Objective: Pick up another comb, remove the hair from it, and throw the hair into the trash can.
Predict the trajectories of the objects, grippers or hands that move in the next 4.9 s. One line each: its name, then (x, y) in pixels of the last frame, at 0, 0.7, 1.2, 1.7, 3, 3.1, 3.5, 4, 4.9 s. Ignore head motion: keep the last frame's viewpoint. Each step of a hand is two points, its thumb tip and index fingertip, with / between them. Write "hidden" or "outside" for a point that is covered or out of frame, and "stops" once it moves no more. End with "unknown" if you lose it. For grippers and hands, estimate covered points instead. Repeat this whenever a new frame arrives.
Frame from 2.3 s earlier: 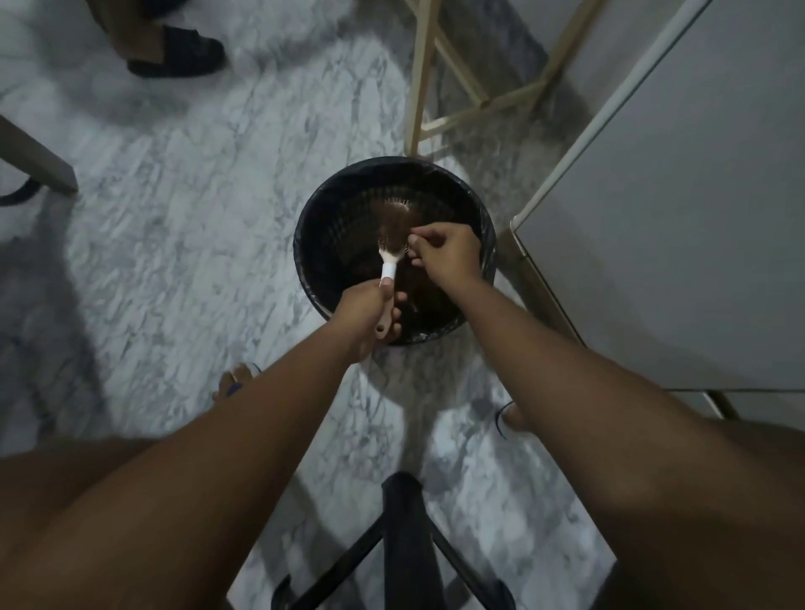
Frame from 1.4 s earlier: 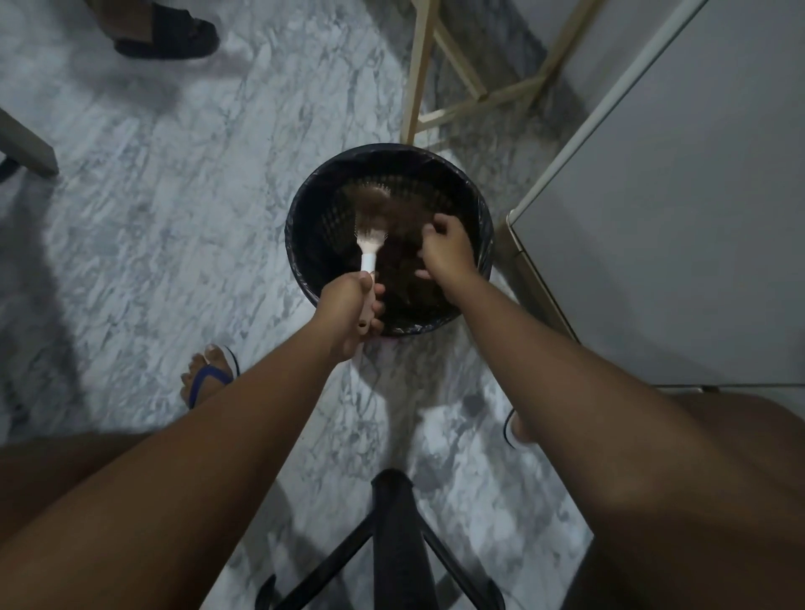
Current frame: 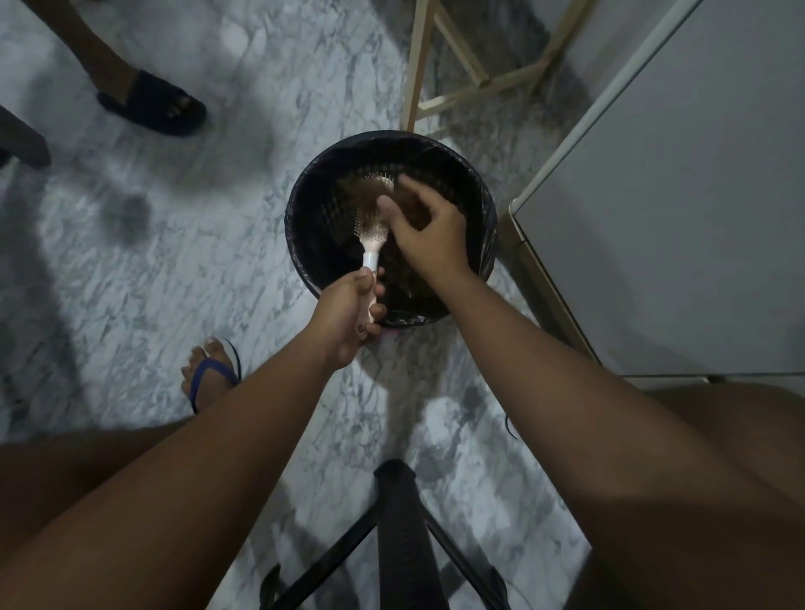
pale pink hairbrush: (371, 252) (355, 258) (375, 256) (365, 248) (364, 261) (369, 258) (382, 252) (375, 255) (386, 256)
left hand: (369, 274)/(384, 273) (359, 282)/(371, 282) (376, 278)/(388, 280) (369, 274)/(382, 273) (364, 284)/(377, 285) (369, 282)/(383, 281) (376, 281)/(391, 282) (373, 277)/(387, 281) (384, 283)/(398, 278)
right hand: (389, 202)/(400, 187) (454, 236)/(455, 222) (409, 228)/(406, 234) (450, 238)/(448, 223) (490, 190)/(483, 192) (455, 222)/(454, 206) (402, 214)/(406, 222) (464, 171)/(460, 191) (414, 189)/(412, 192)

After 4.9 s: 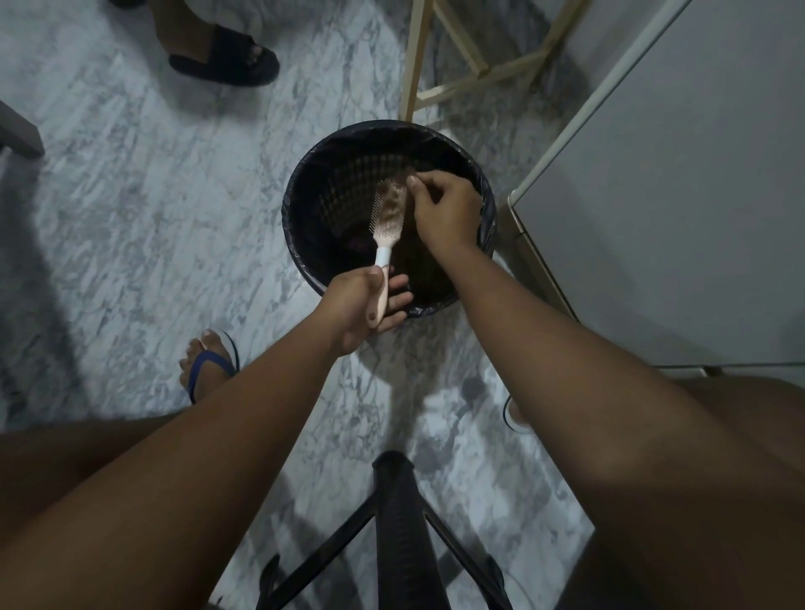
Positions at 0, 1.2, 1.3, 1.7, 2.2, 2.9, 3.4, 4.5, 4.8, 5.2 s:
pale pink hairbrush: (384, 247) (372, 248) (377, 245) (356, 245) (381, 237) (369, 240) (386, 244) (387, 240) (393, 243) (379, 241)
left hand: (381, 274)/(396, 269) (371, 274)/(386, 269) (375, 271)/(388, 266) (359, 276)/(371, 269) (377, 265)/(392, 262) (365, 272)/(380, 268) (377, 271)/(390, 270) (379, 267)/(392, 271) (385, 274)/(399, 278) (375, 272)/(389, 271)
right hand: (412, 178)/(410, 181) (417, 171)/(419, 184) (433, 159)/(433, 172) (473, 165)/(470, 166) (413, 204)/(411, 193) (436, 225)/(439, 201) (413, 174)/(415, 176) (379, 206)/(394, 197) (407, 191)/(408, 207) (490, 166)/(480, 171)

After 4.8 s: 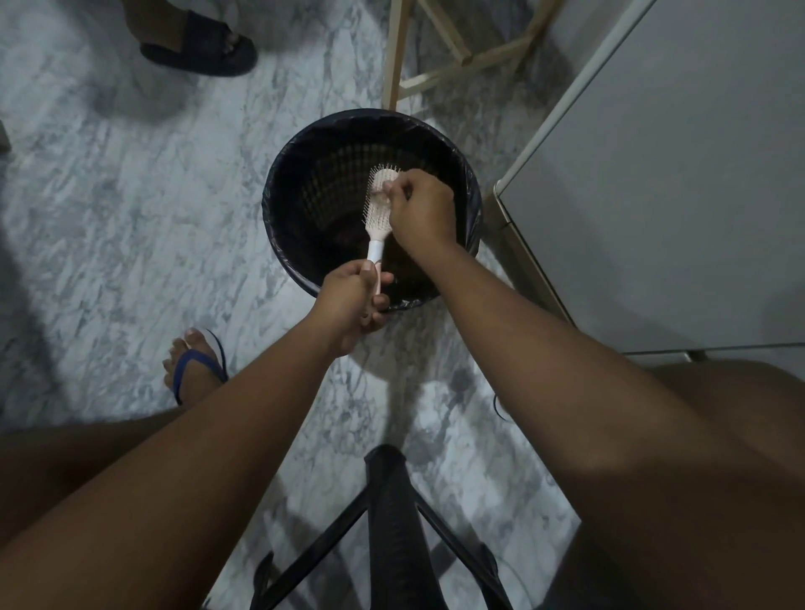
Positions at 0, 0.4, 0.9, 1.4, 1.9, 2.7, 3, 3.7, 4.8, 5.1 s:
pale pink hairbrush: (377, 235) (363, 233) (370, 223) (349, 236) (367, 227) (350, 236) (363, 231) (351, 237) (379, 244) (382, 248)
left hand: (371, 267)/(385, 271) (360, 265)/(375, 264) (362, 253)/(376, 253) (346, 266)/(361, 267) (359, 257)/(373, 260) (345, 263)/(362, 272) (356, 260)/(370, 265) (348, 264)/(364, 272) (368, 274)/(381, 273) (370, 273)/(384, 275)
right hand: (391, 182)/(392, 198) (474, 155)/(463, 160) (373, 185)/(403, 229) (439, 123)/(438, 173) (388, 167)/(386, 185) (435, 106)/(420, 141) (382, 179)/(406, 169) (429, 133)/(421, 155) (414, 151)/(415, 174) (436, 182)/(422, 191)

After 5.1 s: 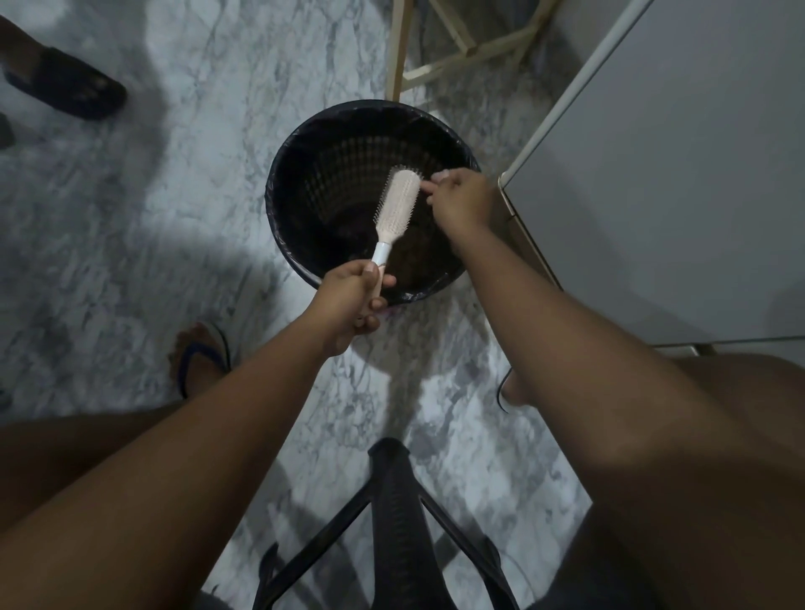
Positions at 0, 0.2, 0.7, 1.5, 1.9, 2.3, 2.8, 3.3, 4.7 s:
pale pink hairbrush: (385, 240) (381, 237) (382, 235) (372, 221) (370, 214) (374, 226) (380, 231) (372, 224) (371, 215)
left hand: (373, 266)/(387, 268) (372, 266)/(386, 268) (372, 265)/(385, 263) (364, 255)/(383, 250) (362, 249)/(381, 245) (364, 261)/(381, 259) (370, 264)/(385, 266) (364, 254)/(379, 255) (368, 250)/(386, 245)
right hand: (440, 173)/(425, 183) (393, 185)/(400, 199) (383, 155)/(388, 165) (387, 189)/(390, 195) (406, 208)/(422, 150) (422, 163)/(419, 150) (396, 179)/(400, 190) (361, 207)/(381, 186) (393, 196)/(397, 187)

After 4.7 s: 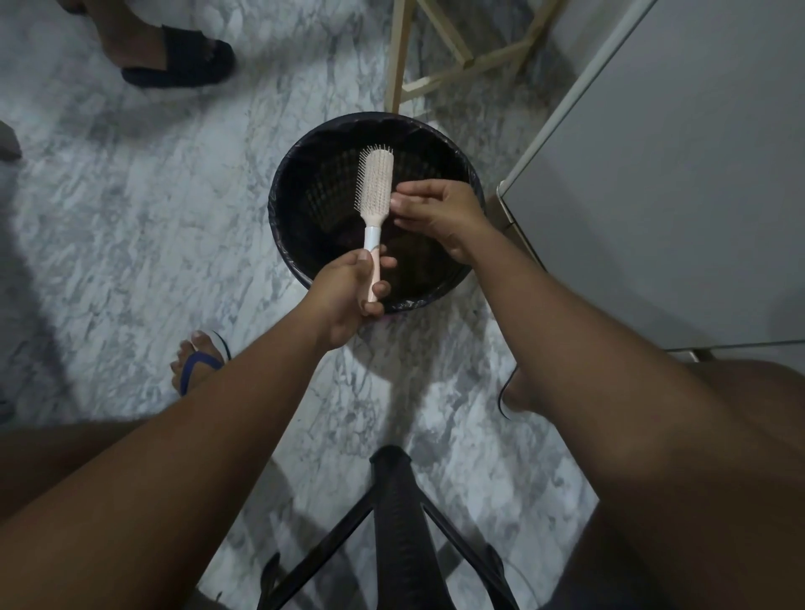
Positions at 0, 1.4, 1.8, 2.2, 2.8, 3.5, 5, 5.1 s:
pale pink hairbrush: (372, 224) (380, 226) (376, 228) (392, 232) (376, 228) (369, 221) (366, 234) (366, 234)
left hand: (369, 259)/(386, 253) (377, 257)/(392, 254) (373, 257)/(388, 255) (384, 264)/(398, 264) (371, 262)/(387, 259) (361, 257)/(381, 251) (353, 271)/(376, 270) (353, 271)/(376, 268)
right hand: (394, 205)/(397, 196) (401, 197)/(395, 203) (391, 216)/(396, 194) (371, 179)/(405, 154) (388, 199)/(389, 196) (390, 196)/(392, 162) (424, 169)/(419, 166) (431, 181)/(422, 176)

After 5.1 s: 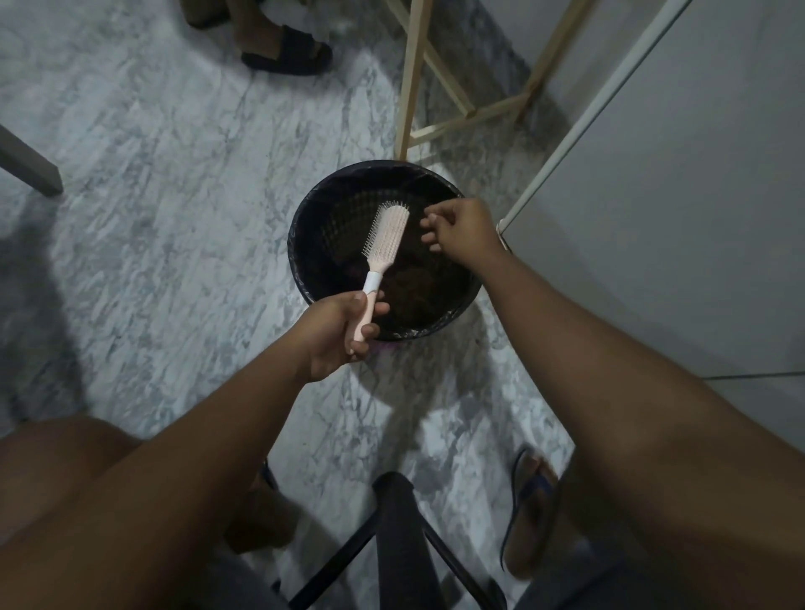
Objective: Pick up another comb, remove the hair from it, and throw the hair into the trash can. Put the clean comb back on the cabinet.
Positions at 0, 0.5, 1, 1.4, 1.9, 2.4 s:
pale pink hairbrush: (376, 269) (368, 267) (376, 221) outside hidden hidden
left hand: (364, 302)/(384, 300) (370, 292)/(381, 292) (379, 248)/(383, 260) outside unknown
right hand: (435, 223)/(427, 218) (395, 272)/(410, 233) (416, 212)/(444, 165) outside unknown

